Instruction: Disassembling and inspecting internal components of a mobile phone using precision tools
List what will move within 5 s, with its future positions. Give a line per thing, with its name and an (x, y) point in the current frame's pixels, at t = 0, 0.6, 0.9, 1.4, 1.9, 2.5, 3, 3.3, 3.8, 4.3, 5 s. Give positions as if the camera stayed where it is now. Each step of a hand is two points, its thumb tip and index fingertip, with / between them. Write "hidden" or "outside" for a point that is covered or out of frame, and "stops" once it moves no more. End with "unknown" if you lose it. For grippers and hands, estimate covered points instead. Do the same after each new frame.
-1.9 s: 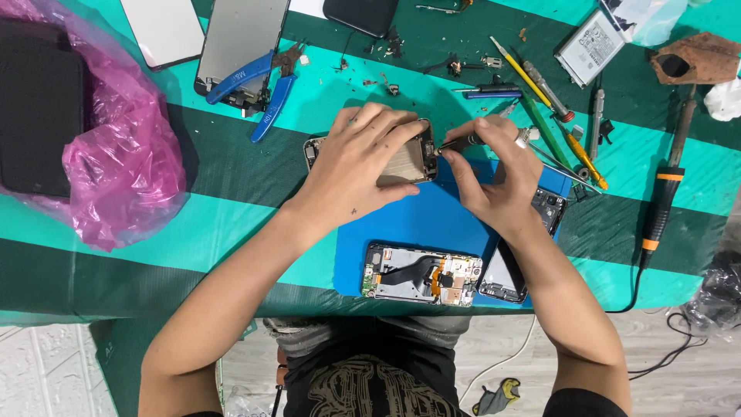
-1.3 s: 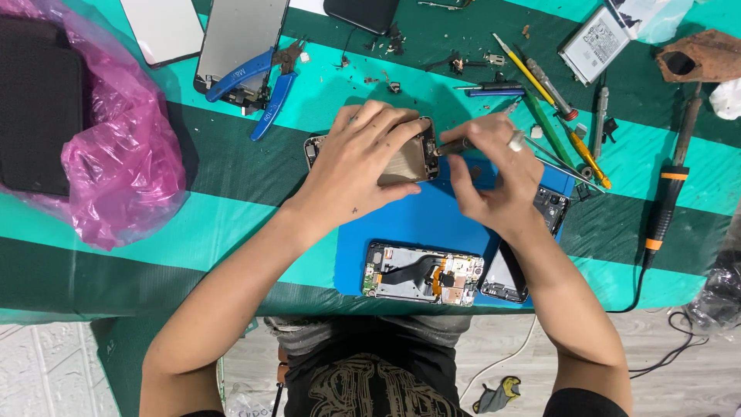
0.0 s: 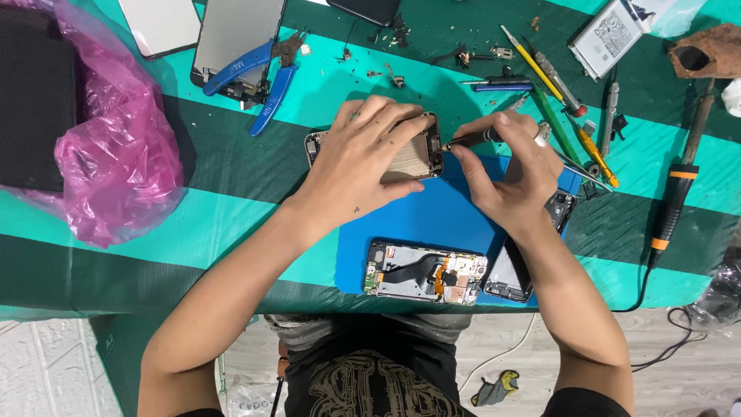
black precision screwdriver: (478, 138) (527, 149) (541, 156) (530, 170) (543, 180) (540, 193) (527, 192) (542, 176) (449, 214) stops
silver screwdriver with red cap: (559, 83) (559, 83) (559, 83) (559, 83) (559, 83) (559, 83) (559, 83) (559, 83) (559, 83) (563, 89) (566, 170)
left hand: (423, 190)/(429, 122) (449, 178)/(446, 173) (454, 200)/(457, 196) (453, 213)/(455, 210) (455, 216)/(454, 210) (454, 203)/(450, 202) (450, 190)/(447, 188) (445, 180)/(446, 173) (424, 153)/(428, 158) (422, 154)/(429, 158) (444, 188)/(445, 181)
right hand: (456, 147)/(500, 117) (506, 158)/(592, 116) (527, 172)/(610, 114) (522, 187)/(595, 121) (527, 195)/(616, 138) (523, 201)/(620, 172) (500, 199)/(595, 187) (527, 181)/(637, 147) (461, 222)/(449, 206) (590, 122)/(599, 116) (606, 167)/(616, 142)

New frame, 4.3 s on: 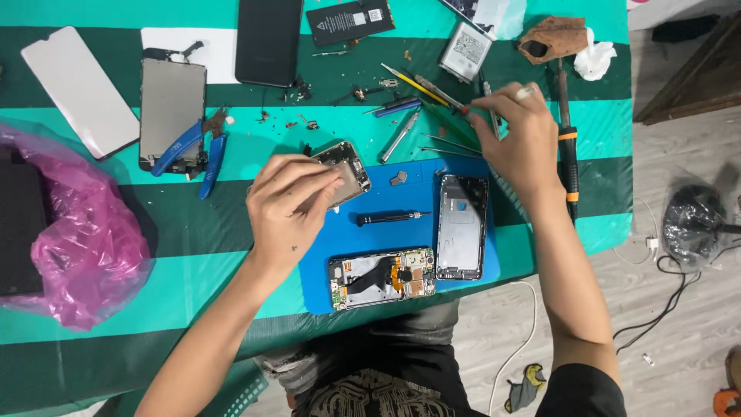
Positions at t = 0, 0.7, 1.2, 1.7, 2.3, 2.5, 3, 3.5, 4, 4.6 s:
silver screwdriver with red cap: (441, 95) (426, 153) (418, 180) (415, 181) (413, 182) (414, 180) (411, 183) (411, 184) (412, 186) (430, 162)
left hand: (334, 173)/(339, 174) (357, 193)/(354, 188) (350, 195)/(356, 200) (350, 194)/(356, 201) (351, 195)/(358, 201) (351, 195)/(359, 200) (353, 194)/(360, 200) (352, 194)/(358, 200) (354, 193)/(359, 198) (360, 195)/(356, 195)
right hand: (470, 114)/(473, 108) (450, 144)/(455, 124) (444, 187)/(456, 161) (442, 189)/(455, 161) (438, 188)/(452, 158) (442, 185)/(455, 155) (432, 190)/(445, 160) (436, 190)/(452, 162) (434, 192)/(451, 168) (455, 159)/(471, 128)

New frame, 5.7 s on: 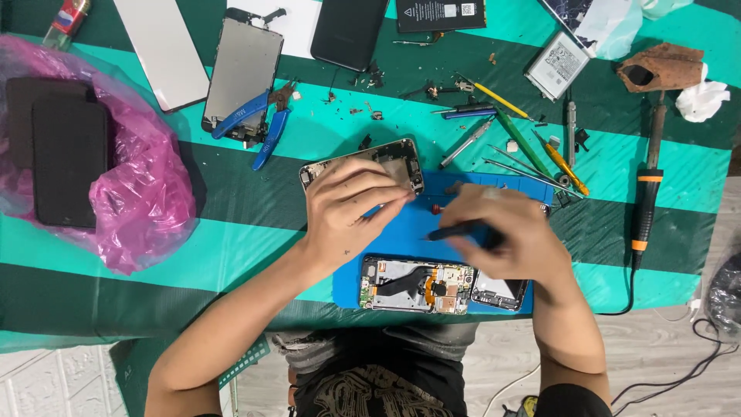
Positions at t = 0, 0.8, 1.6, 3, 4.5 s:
black precision screwdriver: (463, 229) (498, 205) (475, 213) (558, 236) (547, 269)
left hand: (406, 186)/(407, 195) (410, 193)/(412, 204) (414, 195)/(414, 208) (412, 308)/(425, 252) (396, 310)/(424, 242)
right hand: (445, 235)/(446, 227) (483, 216)/(485, 205) (458, 217)/(462, 213) (556, 234)/(553, 222) (543, 269)/(542, 260)

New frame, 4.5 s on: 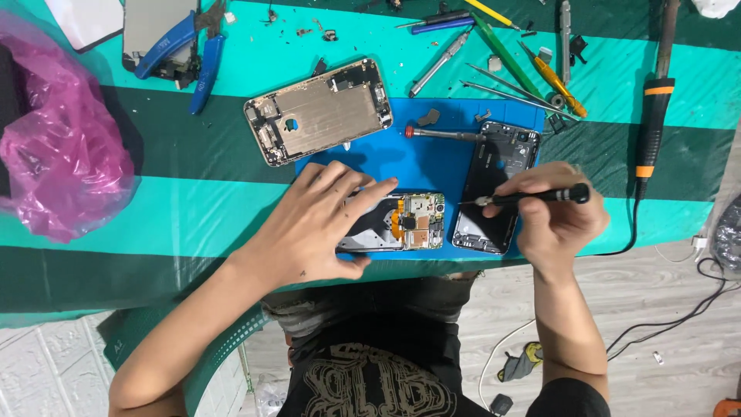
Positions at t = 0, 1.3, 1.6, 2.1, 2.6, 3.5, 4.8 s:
black precision screwdriver: (530, 197) (484, 197) (483, 198) (477, 199) (469, 205) (463, 204) (463, 201)
left hand: (371, 261)/(392, 182) (407, 249)/(420, 208) (406, 250)/(420, 208) (404, 252)/(420, 209) (411, 255)/(413, 215) (423, 203)/(418, 207) outside
right hand: (527, 199)/(527, 190) (468, 202)/(473, 188) (464, 201)/(466, 188) (456, 202)/(459, 189) (444, 204)/(454, 191) (447, 205)/(467, 189) (453, 208)/(485, 186)

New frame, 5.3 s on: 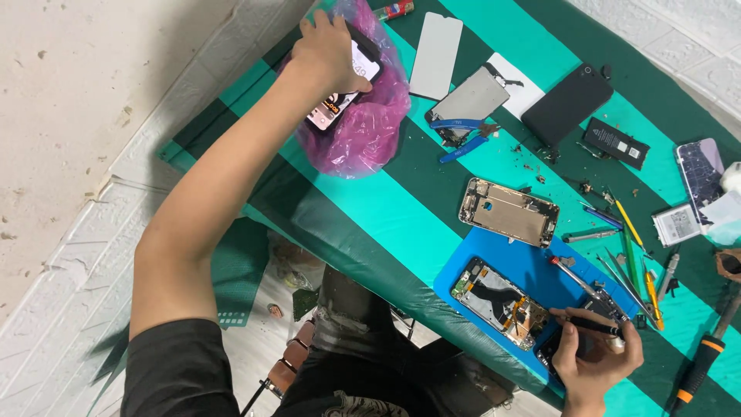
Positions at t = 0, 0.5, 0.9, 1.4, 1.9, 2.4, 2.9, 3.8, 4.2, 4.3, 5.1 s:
black smartphone: (344, 79) (362, 71) hidden hidden hidden hidden hidden hidden hidden hidden hidden
left hand: (372, 92)/(335, 26) (384, 98)/(346, 33) (383, 86)/(369, 9) (505, 346)/(541, 309) (513, 337)/(542, 308) (512, 333)/(537, 307) (513, 334)/(534, 307) (513, 334)/(535, 306) (512, 335)/(531, 307) (511, 336)/(532, 307) (513, 337)/(538, 307)
right hand: (567, 325)/(621, 319) (569, 328)/(611, 322) (570, 323)/(592, 315) (575, 320)/(604, 318) (575, 311)/(600, 315) (580, 316)/(594, 316) (581, 316)/(596, 319) (574, 317)/(605, 319) (579, 317)/(605, 317) (585, 318)/(602, 316) (577, 320)/(616, 322)

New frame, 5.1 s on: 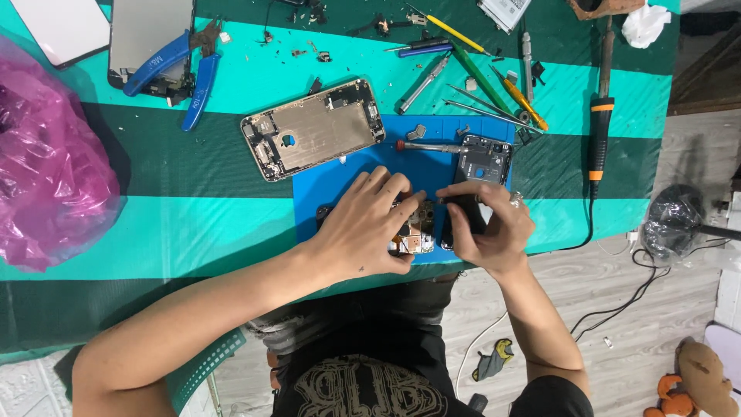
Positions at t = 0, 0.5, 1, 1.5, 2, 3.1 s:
black precision screwdriver: (463, 204) (491, 198) (528, 190) (539, 201) (544, 204) (554, 182)
opened phone with orange flex cable: (376, 228) (377, 229) (370, 220) (368, 230) (375, 244) (397, 228)
left hand: (408, 254)/(415, 206) (409, 257)/(416, 208) (399, 238)/(415, 187) (400, 245)/(409, 189) (403, 255)/(415, 194) (319, 239)/(325, 227)
right hand: (447, 206)/(476, 192) (479, 201)/(528, 182) (523, 182)/(527, 167) (530, 190)/(534, 179) (535, 196)/(544, 187) (545, 187)/(546, 176)

